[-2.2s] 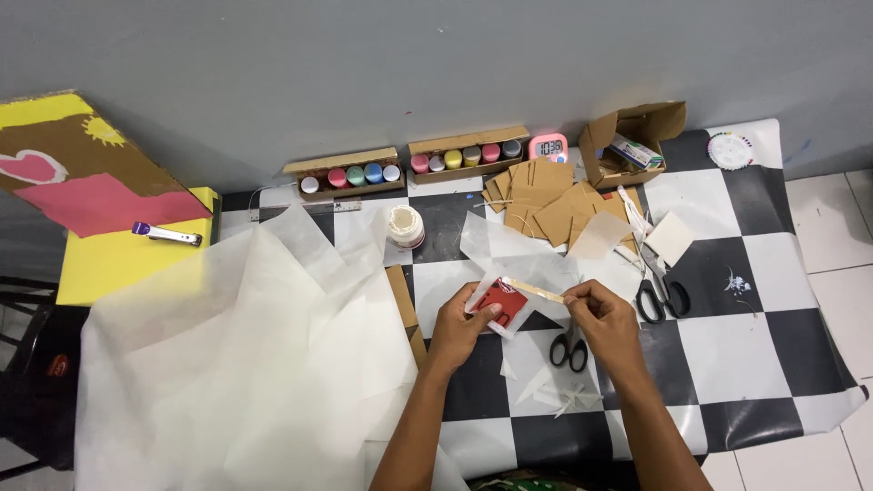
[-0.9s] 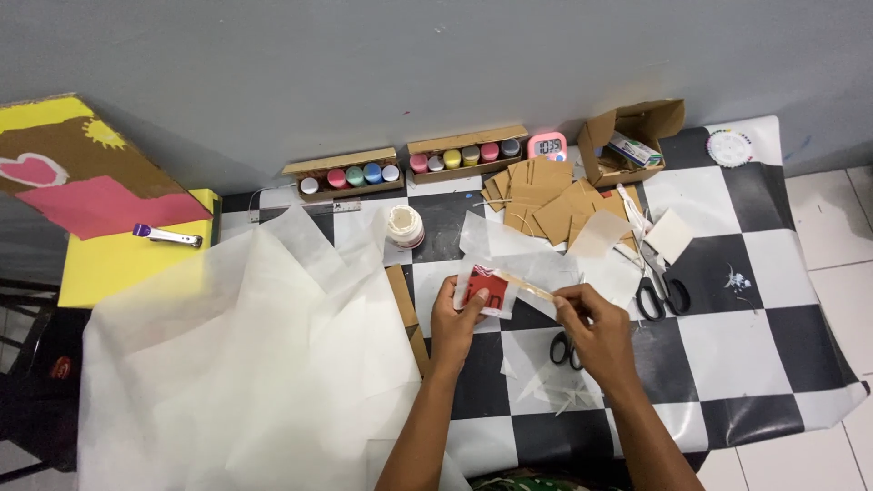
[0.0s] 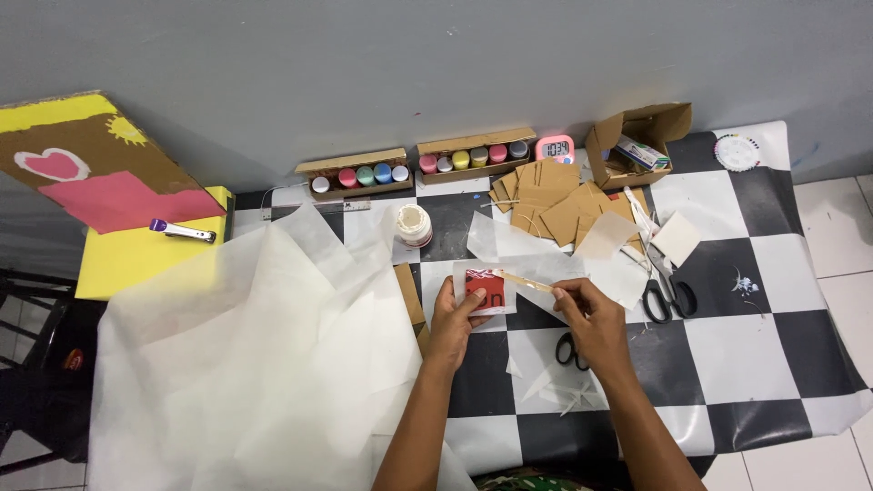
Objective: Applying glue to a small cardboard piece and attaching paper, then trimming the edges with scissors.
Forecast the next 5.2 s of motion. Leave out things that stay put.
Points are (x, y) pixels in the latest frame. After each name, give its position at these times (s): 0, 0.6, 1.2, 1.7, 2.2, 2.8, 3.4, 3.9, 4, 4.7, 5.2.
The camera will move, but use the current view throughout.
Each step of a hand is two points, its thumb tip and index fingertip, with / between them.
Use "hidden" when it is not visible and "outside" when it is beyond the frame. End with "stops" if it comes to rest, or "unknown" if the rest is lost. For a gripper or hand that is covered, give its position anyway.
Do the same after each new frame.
wooden glue stick: (529, 282) (526, 279) (526, 279) (531, 280) (534, 282) (517, 283) (520, 282) (525, 279) (514, 278) (509, 278) (536, 281)
right hand: (558, 292)/(551, 289) (555, 290)/(553, 278) (553, 290)/(551, 278) (559, 288)/(557, 276) (568, 286)/(560, 283) (549, 288)/(542, 284) (552, 286)/(546, 282) (558, 284)/(551, 280) (542, 283)/(535, 277) (538, 281)/(531, 278) (567, 283)/(561, 283)

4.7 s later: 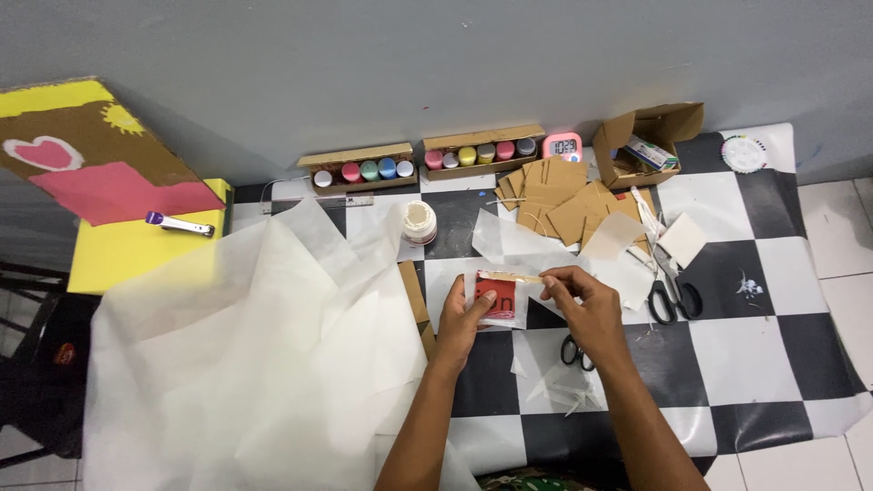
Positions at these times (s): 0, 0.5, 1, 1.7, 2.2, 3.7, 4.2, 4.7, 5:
red cardboard square with white paper backing: (495, 296) (495, 294) (492, 294) (494, 292) (490, 291) (514, 286) stops
wooden glue stick: (517, 277) (543, 280) (554, 267) (418, 213) stops
left hand: (496, 290)/(490, 278) (496, 290)/(491, 277) (494, 291)/(488, 277) (495, 289)/(488, 272) (489, 287)/(483, 274) (515, 304)/(510, 293) (518, 302)/(512, 297) (518, 300)/(513, 296) (512, 290)/(509, 289)
right hand: (547, 281)/(540, 278) (576, 283)/(569, 282) (590, 275)/(583, 270) (426, 207)/(425, 203) (528, 329)/(536, 288) (516, 303)/(523, 304) (520, 298)/(522, 307) (520, 299)/(521, 308) (523, 317)/(521, 306)

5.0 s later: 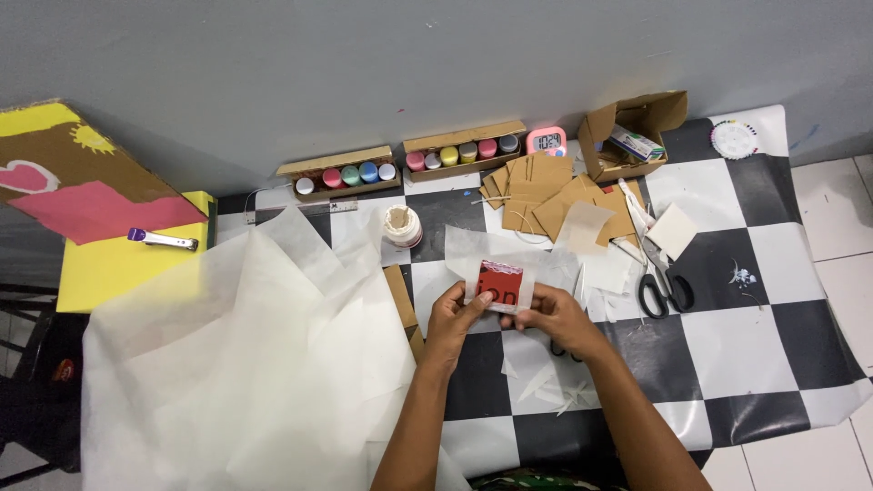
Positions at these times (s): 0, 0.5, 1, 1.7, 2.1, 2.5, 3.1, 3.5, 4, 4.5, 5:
red cardboard square with white paper backing: (499, 285) (518, 304) (516, 307) (480, 307) (478, 308) (479, 310) (481, 311) (482, 313) (478, 312) (499, 284) (502, 291)
left hand: (495, 290)/(493, 288) (512, 311)/(509, 308) (509, 310)/(506, 296) (489, 288)/(479, 280) (487, 286)/(472, 280) (489, 288)/(472, 280) (495, 294)/(477, 286) (495, 294)/(477, 287) (489, 291)/(473, 284) (467, 289)/(473, 267) (479, 295)/(478, 275)
right hand: (508, 316)/(507, 304) (534, 279)/(530, 292) (526, 288)/(525, 293) (496, 300)/(501, 300) (501, 302)/(498, 306) (498, 313)/(502, 315) (499, 309)/(497, 310) (498, 313)/(502, 318) (500, 318)/(499, 305) (520, 291)/(522, 289) (516, 299)/(521, 300)

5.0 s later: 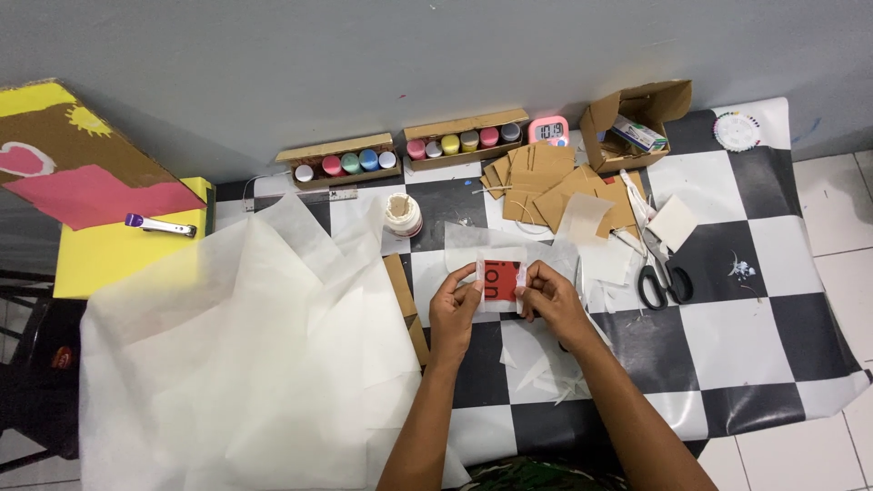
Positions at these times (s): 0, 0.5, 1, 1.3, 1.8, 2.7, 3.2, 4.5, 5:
red cardboard square with white paper backing: (501, 281) (497, 282) (493, 281) (488, 277) (476, 272) (470, 271) (474, 271) (484, 276) (485, 276)
wooden glue stick: (398, 206) (398, 206) (398, 206) (398, 206) (398, 206) (394, 200) (402, 192) (515, 260) (509, 260)
left hand: (478, 285)/(477, 265) (479, 284)/(476, 263) (489, 291)/(478, 264) (481, 285)/(471, 268) (471, 273)/(462, 259) (465, 269)/(465, 256) (467, 269)/(469, 259) (477, 277)/(479, 270) (477, 277)/(480, 269)
right hand: (515, 290)/(520, 290) (515, 294)/(518, 293) (509, 289)/(514, 294) (513, 283)/(511, 290) (526, 241)/(525, 235) (393, 212)/(400, 197) (411, 184)/(407, 181) (548, 259)/(546, 255) (540, 260)/(539, 255)

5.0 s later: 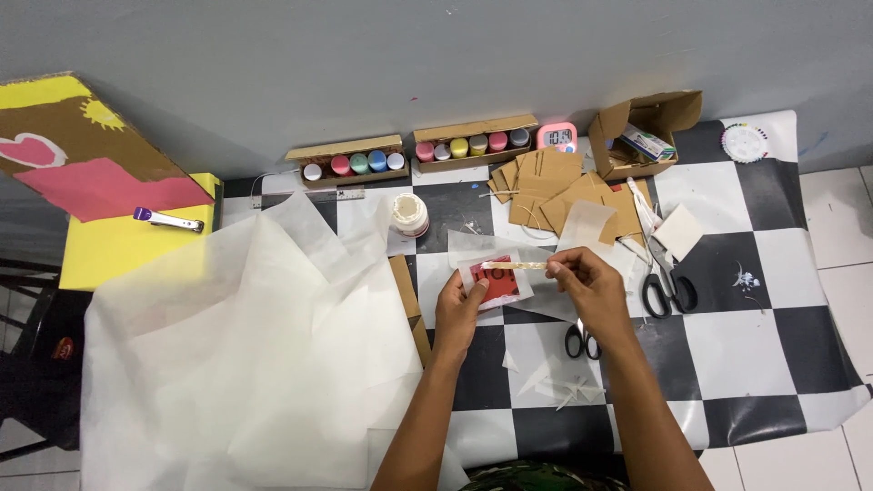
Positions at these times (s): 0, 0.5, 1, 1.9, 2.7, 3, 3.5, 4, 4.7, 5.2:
wooden glue stick: (518, 265) (519, 266) (530, 264) (526, 269) (529, 265) (542, 269) (539, 269) (545, 267) (533, 268) (538, 270)
right hand: (550, 265)/(548, 260) (553, 266)/(551, 263) (563, 265)/(560, 262) (560, 271)/(557, 268) (562, 267)/(560, 262) (576, 273)/(575, 265) (571, 279)/(570, 269) (578, 276)/(576, 268) (561, 277)/(558, 269) (568, 279)/(567, 270)

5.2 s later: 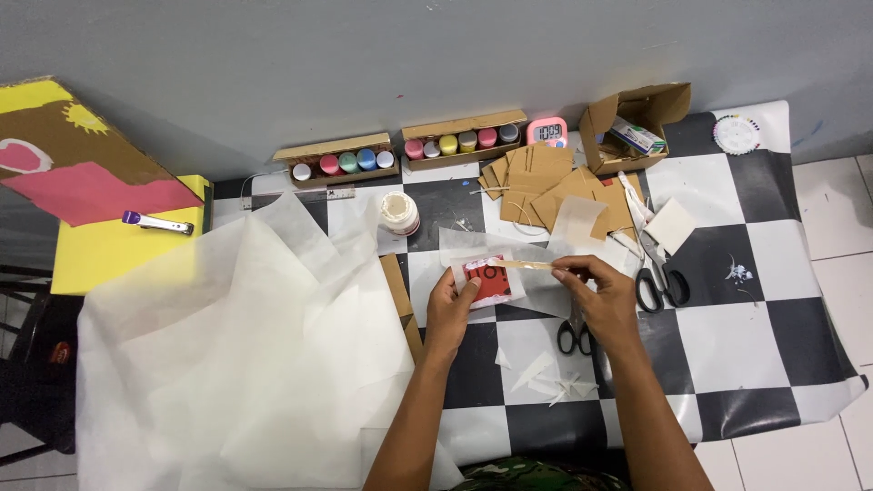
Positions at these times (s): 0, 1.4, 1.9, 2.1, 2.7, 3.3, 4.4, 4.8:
red cardboard square with white paper backing: (486, 278) (486, 279) (486, 278) (487, 279) (485, 277) (478, 279) (494, 301) (494, 305)
wooden glue stick: (527, 265) (534, 258) (522, 261) (542, 258) (546, 244) (409, 190) (390, 198) (390, 198)
left hand: (478, 281)/(481, 271) (479, 279)/(482, 270) (478, 280)/(482, 270) (478, 279)/(483, 270) (478, 279)/(481, 269) (473, 274)/(478, 269) (489, 294)/(491, 293) (486, 296)/(487, 295)
right hand: (555, 273)/(554, 264) (564, 267)/(564, 257) (550, 268)/(548, 259) (568, 268)/(569, 258) (574, 256)/(578, 249) (419, 191)/(415, 184) (495, 278)/(495, 284) (496, 289)/(500, 289)

